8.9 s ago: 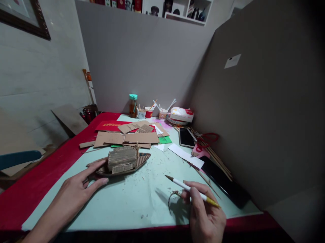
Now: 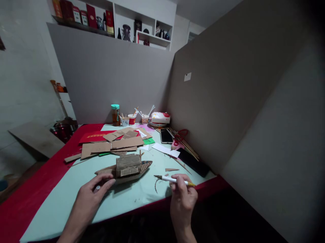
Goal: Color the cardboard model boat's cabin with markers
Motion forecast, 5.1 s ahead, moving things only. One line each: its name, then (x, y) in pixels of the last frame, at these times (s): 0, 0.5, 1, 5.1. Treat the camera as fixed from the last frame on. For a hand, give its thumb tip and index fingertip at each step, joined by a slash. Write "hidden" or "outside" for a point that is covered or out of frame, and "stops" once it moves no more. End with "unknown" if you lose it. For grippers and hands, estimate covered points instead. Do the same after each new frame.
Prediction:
white marker with olive-yellow end: (174, 180) (173, 181) (172, 181) (169, 187)
right hand: (179, 175)/(171, 179) (174, 167)/(172, 163) (169, 167)/(170, 163) (166, 170)/(167, 165)

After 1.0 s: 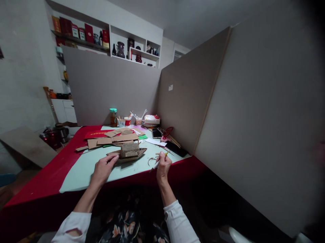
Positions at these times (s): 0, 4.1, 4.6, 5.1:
white marker with olive-yellow end: (160, 161) (158, 165) (159, 160) (142, 142)
small white marker cap: hidden hidden (100, 165) (119, 149)
right hand: (159, 151)/(159, 149) (156, 153)/(157, 151) (164, 151)/(158, 158) (144, 142)/(140, 142)

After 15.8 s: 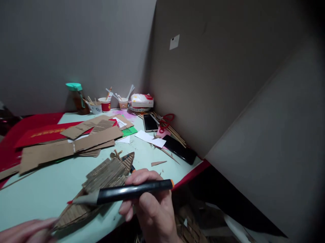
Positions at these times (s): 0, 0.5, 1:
black marker with red tip: (124, 193) outside outside
right hand: (141, 197)/(131, 185) (142, 230)/(129, 207) outside

